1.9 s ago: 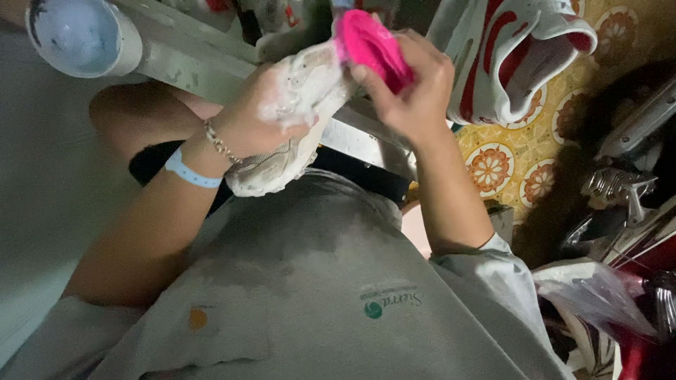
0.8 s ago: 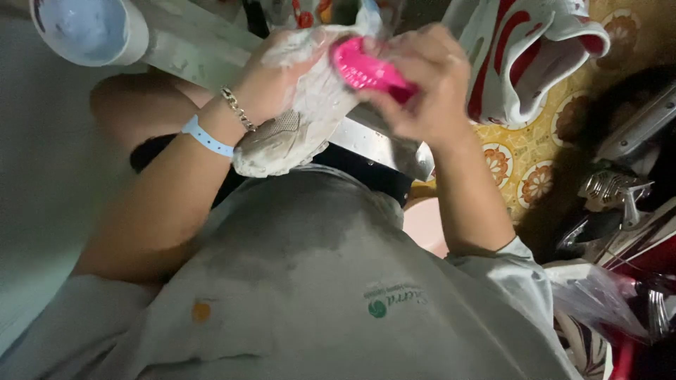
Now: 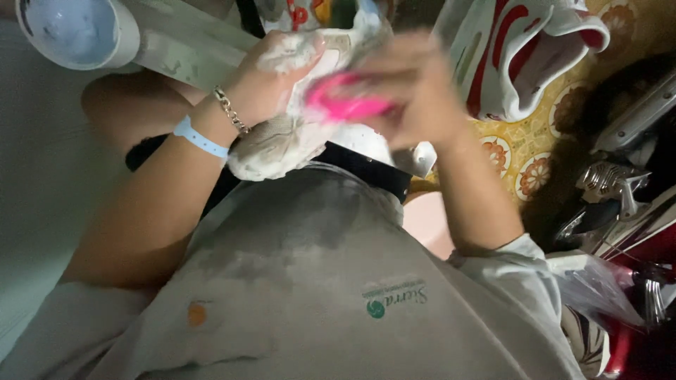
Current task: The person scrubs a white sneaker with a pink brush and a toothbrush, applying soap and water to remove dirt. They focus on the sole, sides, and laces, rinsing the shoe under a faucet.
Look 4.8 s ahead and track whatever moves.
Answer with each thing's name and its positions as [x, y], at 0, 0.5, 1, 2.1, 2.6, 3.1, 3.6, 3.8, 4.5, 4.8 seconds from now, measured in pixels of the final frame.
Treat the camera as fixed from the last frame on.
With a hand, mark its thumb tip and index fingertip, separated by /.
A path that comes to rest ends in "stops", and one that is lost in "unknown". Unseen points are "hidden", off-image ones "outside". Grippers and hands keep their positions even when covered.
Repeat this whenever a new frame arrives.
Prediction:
white and beige sneaker: [301, 106] [294, 123] [309, 115] [324, 122] [320, 86] [303, 86] [279, 51] [265, 45] [387, 19] [383, 10]
pink scrub brush: [346, 98] [324, 109] [381, 54] [381, 76] [449, 51] [374, 86] [343, 92] [345, 98] [414, 120] [432, 113]
left hand: [292, 72]/[323, 43] [291, 64]/[310, 26] [351, 104]/[353, 46] [324, 126]/[330, 106] [332, 128]/[340, 124] [298, 87]/[265, 7] [296, 134]/[286, 87] [281, 110]/[269, 96] [365, 39]/[343, 24] [323, 10]/outside
right hand: [331, 123]/[330, 103] [329, 108]/[331, 84] [353, 82]/[366, 66] [365, 87]/[364, 111] [409, 88]/[455, 23] [347, 133]/[358, 67] [317, 148]/[332, 73] [308, 146]/[334, 66] [358, 128]/[431, 96] [388, 123]/[451, 91]

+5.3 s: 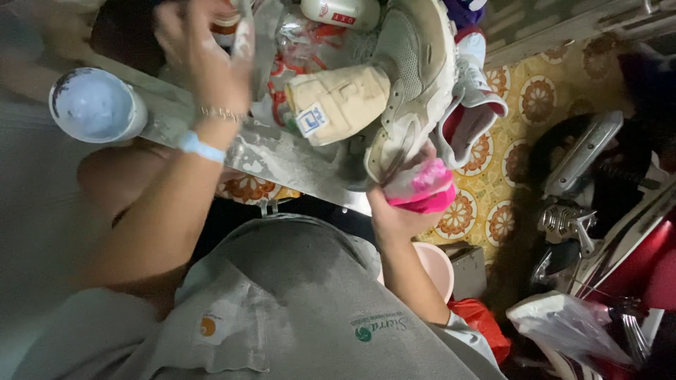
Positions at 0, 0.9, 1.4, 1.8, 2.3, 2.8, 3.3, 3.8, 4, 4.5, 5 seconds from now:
white and beige sneaker: [391, 95] [295, 142] [303, 128] [302, 146] [299, 144] [303, 145] [297, 144] [308, 137] [312, 136] [319, 130] [319, 137]
pink scrub brush: [423, 186] [342, 141] [317, 161] [347, 138] [347, 135] [348, 134] [331, 137] [311, 182] [287, 212] [318, 166] [309, 177]
left hand: [242, 37]/[223, 4] [297, 170]/[293, 173] [279, 188]/[272, 192] [279, 198]/[290, 182] [279, 191]/[309, 155] [268, 135]/[306, 129] [268, 135]/[305, 122] [261, 133]/[293, 122] [264, 132]/[306, 127] [301, 202]/[304, 187] [307, 203]/[311, 167]
right hand: [373, 174]/[428, 148] [333, 158]/[349, 125] [314, 178]/[317, 138] [324, 169]/[326, 142] [326, 168]/[329, 138] [324, 169]/[323, 148] [315, 171]/[310, 157] [300, 197]/[295, 191] [300, 196]/[293, 197] [325, 164]/[315, 143] [333, 170]/[312, 164]

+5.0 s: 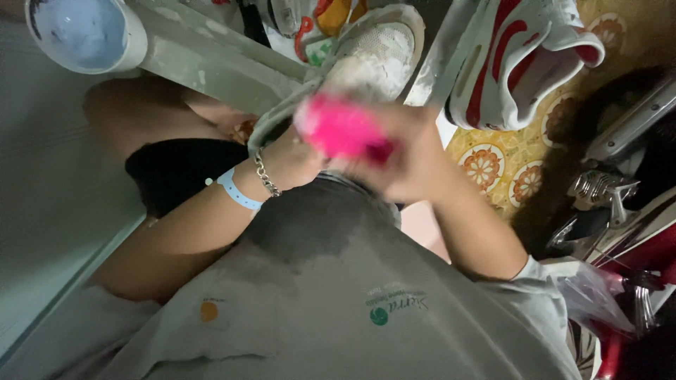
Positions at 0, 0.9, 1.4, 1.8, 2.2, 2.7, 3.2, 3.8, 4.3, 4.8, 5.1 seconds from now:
white and beige sneaker: [354, 76] [316, 52] [323, 59] [340, 64] [364, 37] [328, 71] [338, 66] [350, 45] [340, 45] [337, 63] [332, 56]
pink scrub brush: [343, 129] [392, 72] [423, 36] [387, 36] [331, 87] [368, 47] [389, 54] [341, 103] [356, 80] [387, 72] [375, 77]
left hand: [334, 155]/[340, 113] [235, 25]/[304, 11] [276, 48]/[320, 40] [302, 25]/[355, 31] [278, 24]/[359, 41] [240, 33]/[341, 44] [294, 50]/[342, 49] [291, 35]/[339, 48] [289, 22]/[354, 35] [288, 26]/[353, 19] [289, 25]/[359, 22]
right hand: [372, 122]/[349, 112] [357, 50]/[365, 40] [395, 44]/[409, 27] [353, 64]/[356, 32] [336, 95]/[339, 75] [346, 76]/[359, 52] [362, 81]/[370, 64] [347, 103]/[348, 87] [348, 112]/[355, 75] [363, 100]/[361, 70] [359, 110]/[350, 81]

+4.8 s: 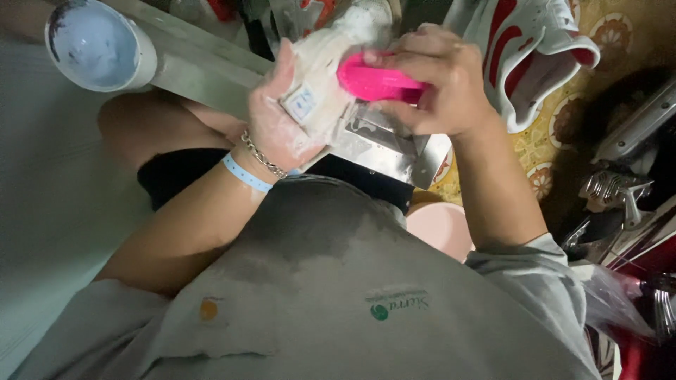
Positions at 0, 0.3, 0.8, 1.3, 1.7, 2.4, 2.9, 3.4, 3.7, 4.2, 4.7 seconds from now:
white and beige sneaker: [330, 74] [324, 68] [320, 85] [322, 102] [328, 103] [316, 35] outside outside outside outside outside
pink scrub brush: [380, 79] [369, 84] [360, 58] [341, 69] [337, 81] [376, 52] [295, 49] stops
left hand: [281, 41]/[343, 32] [282, 41]/[349, 34] [270, 41]/[345, 40] [227, 60]/[314, 85] [228, 52]/[333, 57] outside outside outside outside outside outside
right hand: [356, 108]/[353, 80] [352, 119]/[343, 91] [344, 99]/[346, 69] [328, 108]/[332, 63] [334, 100]/[340, 65] [370, 50]/[395, 25] outside outside outside outside outside

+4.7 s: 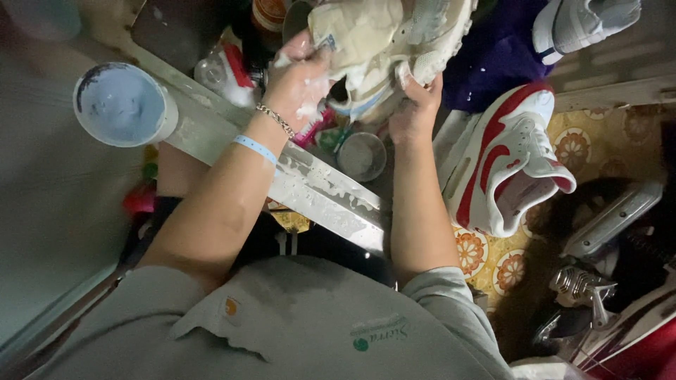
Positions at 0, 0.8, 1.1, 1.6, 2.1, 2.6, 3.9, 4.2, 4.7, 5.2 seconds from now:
white and beige sneaker: [391, 47] [411, 46] [421, 44] [449, 41] [396, 63] [341, 93] [279, 171] [255, 188] [265, 178] [278, 180]
toothbrush: hidden hidden [348, 139] [348, 139] [348, 139] [348, 139] [340, 74] [188, 97] [84, 116] [50, 134]
left hand: [332, 51]/[333, 27] [354, 71]/[357, 47] [331, 39]/[336, 23] unknown
right hand: [402, 71]/[419, 44] [419, 88]/[422, 90] [421, 91]/[439, 63] [420, 71]/[495, 40] [398, 79]/[408, 64] [416, 58]/[393, 72] [348, 99]/[360, 97] [281, 93]/[267, 62] [194, 72]/[203, 87] [184, 95]/[184, 99]

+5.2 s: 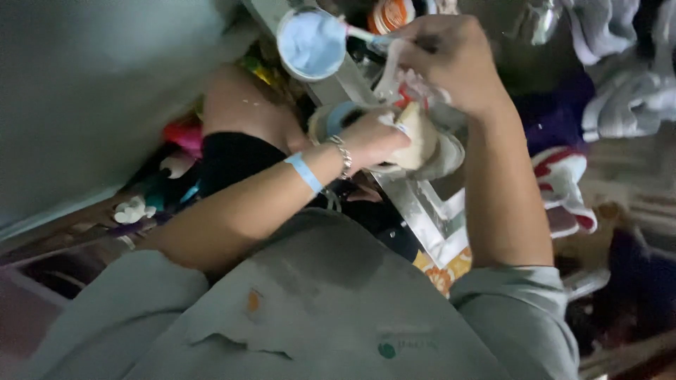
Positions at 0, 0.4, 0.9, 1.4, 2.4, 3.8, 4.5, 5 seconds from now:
white and beige sneaker: [396, 142] [403, 136] [412, 137] [412, 134] [403, 132] [362, 126] [415, 127] [429, 130]
toothbrush: [370, 38] [461, 141] [445, 141] [423, 149] [438, 155] [345, 51] [476, 112] [440, 150]
left hand: [406, 141]/[410, 131] [399, 147]/[406, 121] [400, 150]/[417, 123] [400, 151]/[419, 121] [395, 154]/[410, 120] [385, 158]/[378, 140] [402, 90]/[435, 106] [400, 83]/[435, 109]
right hand: [400, 50]/[392, 53] [448, 160]/[456, 151] [429, 159]/[430, 161] [415, 162]/[414, 165] [429, 171]/[428, 176] [356, 54]/[368, 58] [469, 142]/[471, 140] [434, 162]/[436, 164]

